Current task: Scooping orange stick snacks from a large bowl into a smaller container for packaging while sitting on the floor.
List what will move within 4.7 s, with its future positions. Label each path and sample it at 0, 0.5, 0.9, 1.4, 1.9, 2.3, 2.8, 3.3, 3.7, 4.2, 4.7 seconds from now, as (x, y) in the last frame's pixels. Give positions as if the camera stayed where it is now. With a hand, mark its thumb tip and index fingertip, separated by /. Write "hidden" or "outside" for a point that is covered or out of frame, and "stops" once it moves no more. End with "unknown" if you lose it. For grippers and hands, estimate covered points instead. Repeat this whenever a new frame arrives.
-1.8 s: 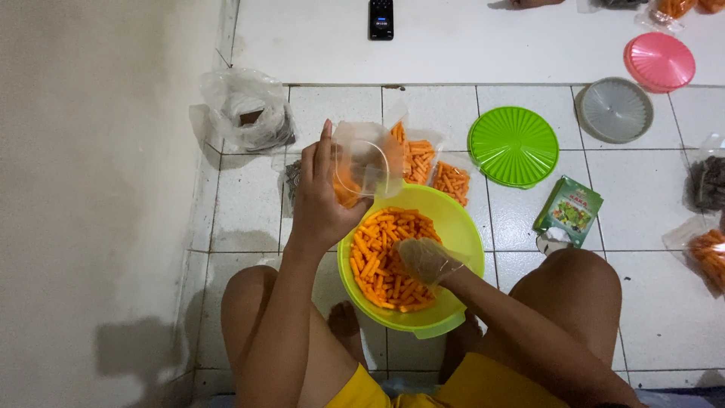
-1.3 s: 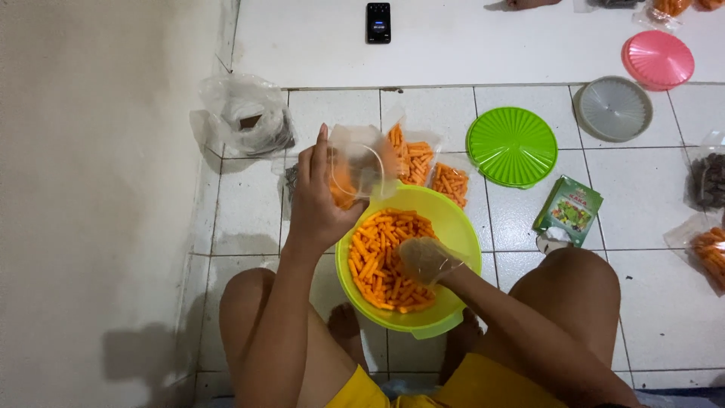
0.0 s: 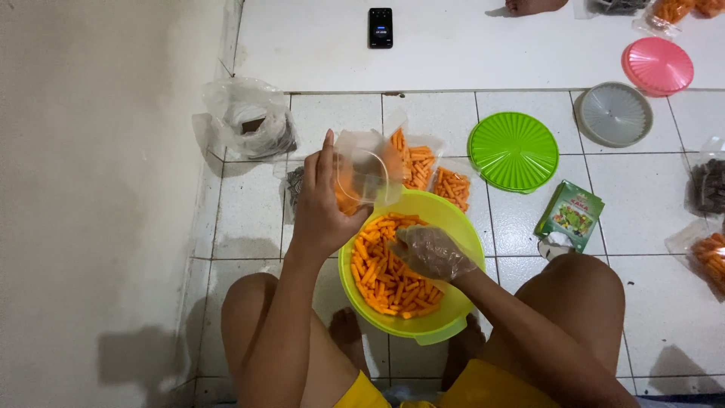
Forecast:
clear plastic zip pouch: (364, 172) (362, 175) (364, 174) (356, 176) (385, 214) (385, 198) (312, 175) (365, 179) (365, 179) (358, 180) (358, 181)
left hand: (372, 203)/(331, 133) (371, 208)/(333, 133) (376, 205)/(336, 134) (369, 208)/(332, 138) (384, 228)/(384, 169) (383, 219)/(367, 152) (349, 180)/(270, 150) (381, 192)/(326, 143) (384, 198)/(330, 145) (375, 199)/(318, 145) (376, 199)/(322, 145)
right hand: (393, 249)/(406, 250) (389, 248)/(402, 251) (392, 248)/(406, 252) (402, 227)/(411, 241) (440, 208)/(438, 214) (453, 210)/(437, 194) (421, 272)/(419, 260) (401, 276)/(402, 280) (401, 268)/(404, 269) (398, 263)/(407, 264) (397, 260)/(409, 258)

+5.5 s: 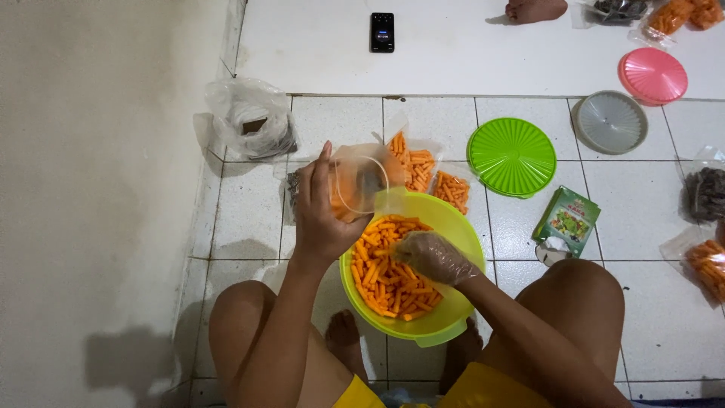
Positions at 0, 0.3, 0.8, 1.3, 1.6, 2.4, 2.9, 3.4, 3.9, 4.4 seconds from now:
clear plastic zip pouch: (362, 181) (367, 178) (377, 198) (389, 215) (382, 197) (352, 177) (355, 180) (361, 186) stops
left hand: (380, 203)/(330, 145) (378, 200)/(339, 144) (376, 212)/(372, 158) (381, 227)/(388, 176) (372, 210)/(365, 167) (367, 198)/(313, 144) (373, 203)/(320, 143) (374, 208)/(328, 148) stops
right hand: (392, 259)/(405, 259) (395, 253)/(392, 248) (455, 206)/(456, 203) (434, 215)/(435, 204) (445, 210)/(436, 204) (404, 291)/(411, 292) (408, 266)/(418, 268) (400, 261)/(411, 265) (395, 254)/(413, 260) (388, 257)/(403, 260)

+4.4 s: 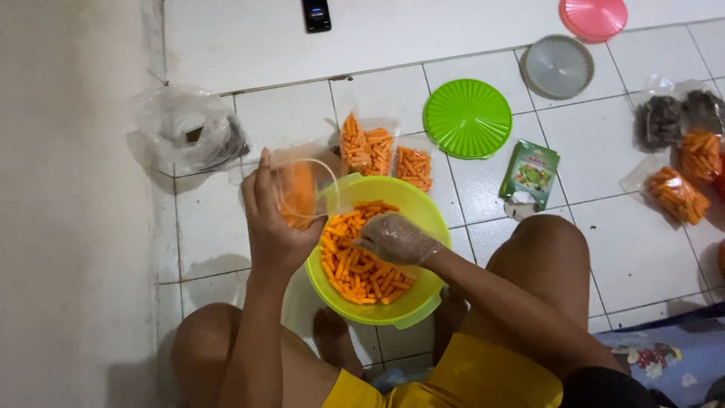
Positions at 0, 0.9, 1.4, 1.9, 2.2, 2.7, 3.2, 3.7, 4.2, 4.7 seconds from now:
clear plastic zip pouch: (307, 186) (307, 184) (313, 196) (340, 211) (256, 199) (261, 212) (262, 194) (263, 188) (276, 192) (288, 204)
handful of orange stick snacks: hidden hidden (365, 194) (345, 220) hidden hidden hidden hidden hidden hidden
left hand: (330, 206)/(267, 154) (328, 207)/(271, 152) (320, 217)/(287, 166) (335, 229)/(319, 175) (299, 207)/(225, 182) (311, 219)/(199, 194) (303, 204)/(213, 179) (307, 206)/(212, 172) (311, 214)/(222, 169) (323, 223)/(237, 176)
right hand: (358, 246)/(375, 247) (359, 240)/(368, 241) (368, 200)/(366, 188) (381, 204)/(387, 175) (378, 196)/(368, 186) (393, 254)/(392, 255) (387, 266)/(396, 271) (393, 270)/(395, 270) (377, 257)/(385, 263) (360, 245)/(375, 257)

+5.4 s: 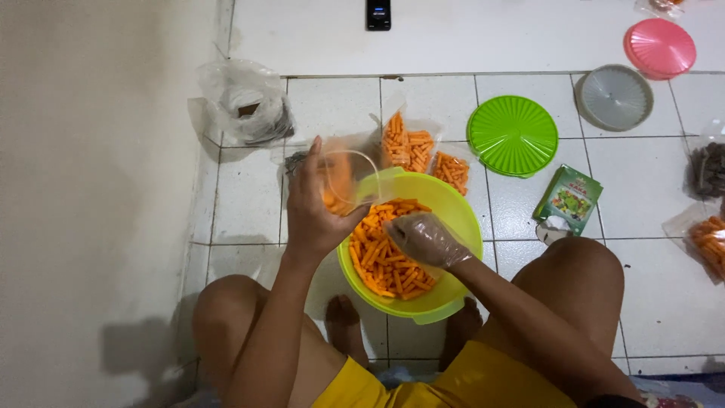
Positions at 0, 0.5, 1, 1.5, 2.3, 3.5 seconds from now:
clear plastic zip pouch: (346, 178) (372, 190) (384, 193) (288, 159) (324, 122) (315, 134)
handful of orange stick snacks: hidden (450, 190) (382, 210) hidden hidden hidden
left hand: (375, 201)/(316, 139) (389, 212)/(352, 150) (401, 204)/(379, 152) (318, 172)/(236, 136) (357, 149)/(282, 97) (342, 150)/(272, 108)
right hand: (390, 230)/(407, 240) (461, 196)/(452, 194) (471, 194)/(445, 195) (400, 224)/(409, 233) (395, 213)/(390, 215) (405, 260)/(405, 255)

